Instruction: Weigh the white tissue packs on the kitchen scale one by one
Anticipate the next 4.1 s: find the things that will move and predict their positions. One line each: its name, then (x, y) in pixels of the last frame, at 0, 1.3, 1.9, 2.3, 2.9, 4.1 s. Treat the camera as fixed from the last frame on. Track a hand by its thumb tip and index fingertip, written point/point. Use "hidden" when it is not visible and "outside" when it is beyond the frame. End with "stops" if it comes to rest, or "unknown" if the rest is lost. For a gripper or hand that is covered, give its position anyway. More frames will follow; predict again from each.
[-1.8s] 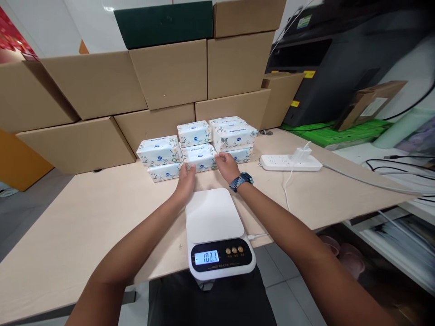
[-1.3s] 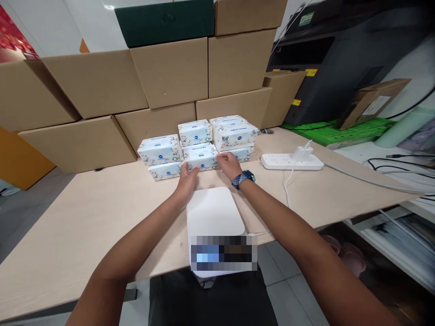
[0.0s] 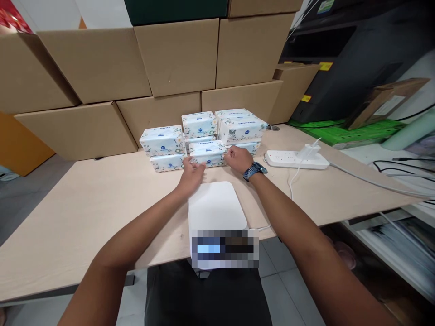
white floral tissue pack: (207, 155) (212, 162) (225, 141) (214, 190) (227, 188) (227, 188)
left hand: (203, 162)/(192, 155) (192, 156)/(192, 163) (177, 129)/(175, 159) (173, 172)/(191, 188) (168, 178)/(176, 169) (166, 174)/(176, 168)
right hand: (226, 157)/(230, 159) (229, 141)/(231, 156) unknown

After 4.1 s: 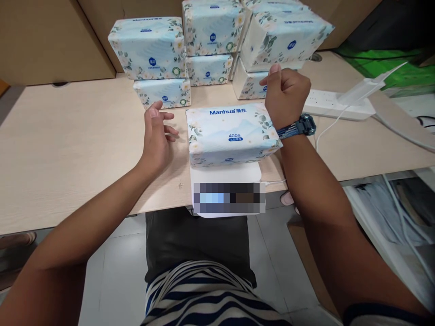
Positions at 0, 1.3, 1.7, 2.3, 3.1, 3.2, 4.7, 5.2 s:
white floral tissue pack: (232, 134) (198, 120) (212, 132) (212, 82) (206, 75) (204, 74) (211, 82) (211, 82)
white floral tissue pack: (213, 29) (213, 29) (213, 29) (213, 29) (213, 29) (213, 29) (203, 21) hidden
left hand: (149, 103)/(166, 101) (154, 177)/(121, 93) (176, 191)/(147, 107) (181, 169)/(178, 102) (180, 161)/(183, 107) unknown
right hand: (281, 51)/(260, 88) (209, 152)/(240, 59) (215, 155)/(226, 92) (216, 102)/(228, 60) (218, 88)/(210, 45) (216, 85)/(208, 44) outside/(223, 19) unknown

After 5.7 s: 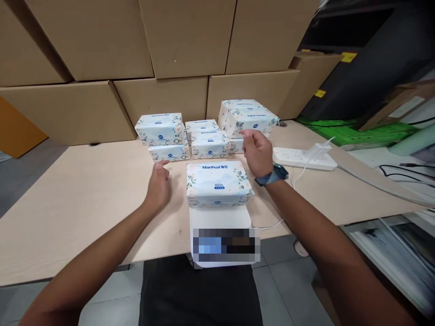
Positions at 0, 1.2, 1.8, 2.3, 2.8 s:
white floral tissue pack: (218, 184) (218, 184) (218, 188) (202, 159) (217, 111)
right hand: (246, 134)/(235, 141) (249, 142)/(242, 147) (240, 155)/(220, 154) (256, 158)/(229, 132) (271, 137)/(266, 114)

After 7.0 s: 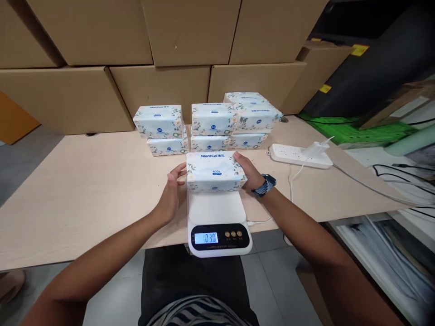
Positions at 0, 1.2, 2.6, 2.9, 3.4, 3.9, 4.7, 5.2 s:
left hand: (168, 171)/(190, 161) (161, 160)/(178, 153) (179, 179)/(176, 156) (191, 192)/(178, 160) (206, 203)/(176, 160) (207, 202)/(176, 158) (199, 202)/(176, 157) (204, 194)/(183, 152)
right hand: (232, 148)/(220, 158) (271, 141)/(236, 140) (246, 163)/(237, 150) (243, 173)/(237, 148) (241, 169)/(234, 147) (244, 170)/(235, 146) (244, 178)/(240, 148) (243, 172)/(244, 140)

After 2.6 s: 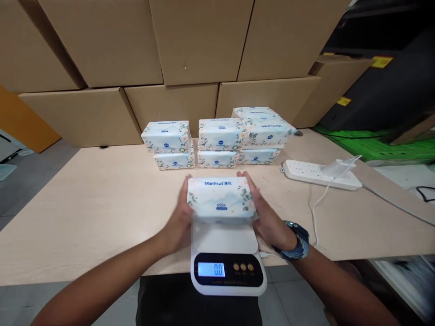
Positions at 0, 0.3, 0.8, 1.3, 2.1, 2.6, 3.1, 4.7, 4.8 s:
white floral tissue pack: (220, 198) (220, 200) (218, 198) (221, 197) (221, 202) (226, 192) (258, 177) (280, 165) (280, 165)
left hand: (183, 201)/(182, 173) (196, 216)/(184, 177) (213, 228)/(182, 177) (213, 228)/(182, 176) (203, 228)/(182, 175) (210, 219)/(188, 170) unknown
right hand: (258, 184)/(247, 167) (254, 197)/(247, 167) (252, 193)/(244, 165) (256, 193)/(245, 164) (256, 204)/(250, 167) (255, 196)/(255, 158) (260, 186)/(262, 164) (304, 116)/(305, 111) (307, 113)/(303, 109)

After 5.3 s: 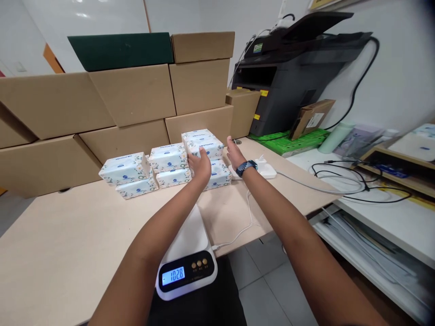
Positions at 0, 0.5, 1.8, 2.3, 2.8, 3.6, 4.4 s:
white floral tissue pack: (207, 149) (190, 157) (174, 221) (174, 221) (174, 221) (174, 221) (155, 198)
left hand: (201, 146)/(187, 152) (132, 234)/(147, 185) (123, 206)/(138, 194) (124, 206)/(138, 195) (121, 207)/(133, 193) (122, 209)/(133, 193) (156, 218)/(131, 182)
right hand: (223, 138)/(220, 136) (254, 194)/(224, 156) (214, 174)/(196, 182) (214, 174)/(194, 184) (215, 173)/(194, 181) (216, 179)/(193, 177) (213, 199)/(219, 163)

